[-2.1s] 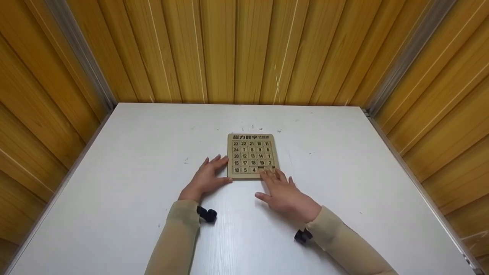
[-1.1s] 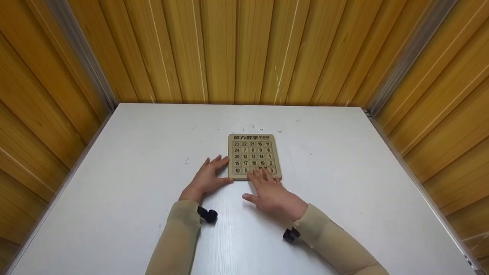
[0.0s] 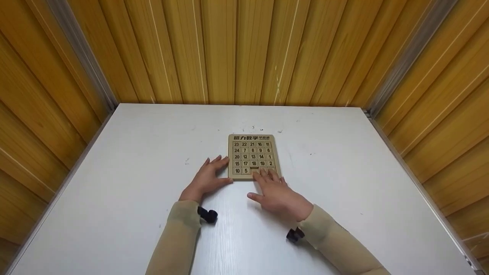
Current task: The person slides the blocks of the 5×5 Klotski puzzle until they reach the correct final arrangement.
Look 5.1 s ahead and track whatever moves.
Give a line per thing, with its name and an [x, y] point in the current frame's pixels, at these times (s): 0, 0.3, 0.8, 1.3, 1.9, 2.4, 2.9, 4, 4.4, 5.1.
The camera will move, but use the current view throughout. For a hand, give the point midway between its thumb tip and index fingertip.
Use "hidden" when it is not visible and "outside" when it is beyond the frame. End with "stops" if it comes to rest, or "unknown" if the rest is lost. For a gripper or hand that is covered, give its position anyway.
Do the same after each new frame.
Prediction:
right hand: [255, 184] [248, 184] [245, 185] unknown

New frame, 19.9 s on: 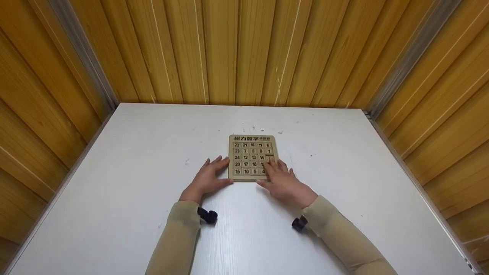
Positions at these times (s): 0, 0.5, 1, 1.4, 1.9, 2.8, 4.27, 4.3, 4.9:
right hand: [265, 173] [265, 176] [266, 187] [266, 184] [264, 181] unknown

